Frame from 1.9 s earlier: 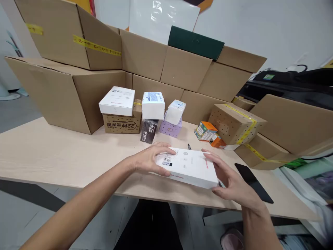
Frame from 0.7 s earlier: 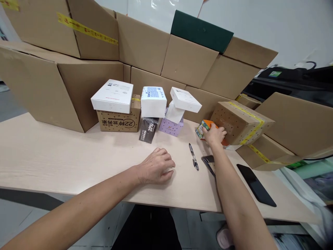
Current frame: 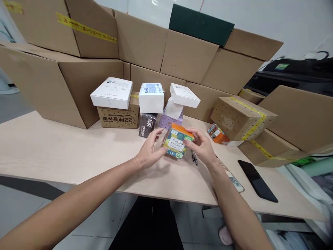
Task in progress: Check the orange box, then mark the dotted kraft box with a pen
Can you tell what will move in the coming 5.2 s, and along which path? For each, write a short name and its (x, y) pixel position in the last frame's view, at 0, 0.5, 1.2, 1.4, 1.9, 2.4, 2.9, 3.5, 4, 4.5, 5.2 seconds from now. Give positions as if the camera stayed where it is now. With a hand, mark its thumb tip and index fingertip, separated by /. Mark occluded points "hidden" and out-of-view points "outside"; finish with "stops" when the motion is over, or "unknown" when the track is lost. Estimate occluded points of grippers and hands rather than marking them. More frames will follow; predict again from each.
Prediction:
orange printed box: (177, 141) (176, 144) (175, 145) (170, 140) (177, 142) (177, 145) (170, 144) (171, 148) stops
black pen: (194, 157) (194, 157) (194, 157) hidden hidden hidden (193, 151) (210, 139) (199, 136) (194, 134) (192, 134)
left hand: (166, 148)/(164, 129) (169, 152)/(168, 129) (169, 148)/(165, 130) (171, 150)/(165, 127) (164, 146)/(166, 132) (175, 167)/(171, 128) (169, 157)/(171, 130) (170, 160)/(172, 142) (172, 161)/(173, 146) stops
right hand: (184, 140)/(186, 131) (184, 148)/(181, 135) (186, 138)/(182, 131) (183, 140)/(182, 128) (184, 138)/(179, 133) (187, 136)/(176, 137) (192, 151)/(196, 155) (202, 136)/(204, 134) (189, 134)/(189, 138) (180, 136)/(179, 143) (178, 136)/(179, 142)

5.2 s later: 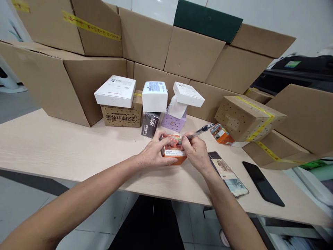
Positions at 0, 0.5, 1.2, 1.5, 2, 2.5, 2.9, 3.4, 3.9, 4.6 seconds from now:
orange printed box: (174, 149) (175, 148) (174, 148) (174, 149) (176, 147) (169, 146) (163, 146) (168, 147) (173, 147) (171, 129)
black pen: (196, 134) (195, 142) (191, 148) (191, 148) (191, 148) (191, 148) (191, 148) (191, 148) (191, 148) hidden
phone in patterned case: (228, 174) (228, 174) (221, 168) (221, 168) (207, 172) (180, 169) (180, 168) (189, 169) (220, 171) (231, 178)
left hand: (175, 160)/(175, 147) (174, 160)/(174, 146) (175, 160)/(172, 134) (171, 162)/(172, 133) (173, 163)/(174, 131) unknown
right hand: (182, 136)/(182, 142) (190, 145)/(194, 149) (214, 168)/(221, 163) (216, 168)/(221, 160) (216, 159)/(194, 151) (191, 154)/(168, 150) (191, 153)/(169, 149) (201, 155)/(179, 150) (216, 171)/(223, 161) (177, 137)/(177, 125)

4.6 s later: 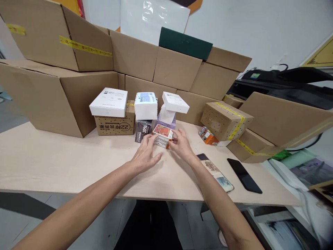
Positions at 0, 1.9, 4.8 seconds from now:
dotted kraft box with yellow tape: (226, 122) (177, 169) (183, 155)
right hand: (169, 142)/(168, 131) (224, 185)/(217, 188) (227, 170)/(216, 162)

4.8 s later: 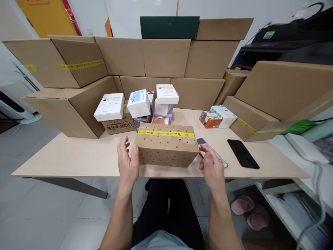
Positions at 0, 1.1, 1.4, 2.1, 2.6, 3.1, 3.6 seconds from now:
black pen: hidden (183, 138) (176, 131) (189, 129) (185, 130) (192, 128) hidden
dotted kraft box with yellow tape: (166, 144) (157, 154) stops
left hand: (134, 145)/(128, 136) (143, 177)/(142, 173) (171, 174)/(175, 165) (182, 164)/(181, 157) (183, 164)/(181, 157) (183, 165)/(181, 158) (181, 166)/(181, 157)
right hand: (206, 152)/(201, 146) (188, 143)/(187, 141) (180, 139)/(179, 140) (173, 132)/(174, 134) (172, 133)/(172, 137) (178, 129)/(177, 131) (183, 145)/(184, 149)

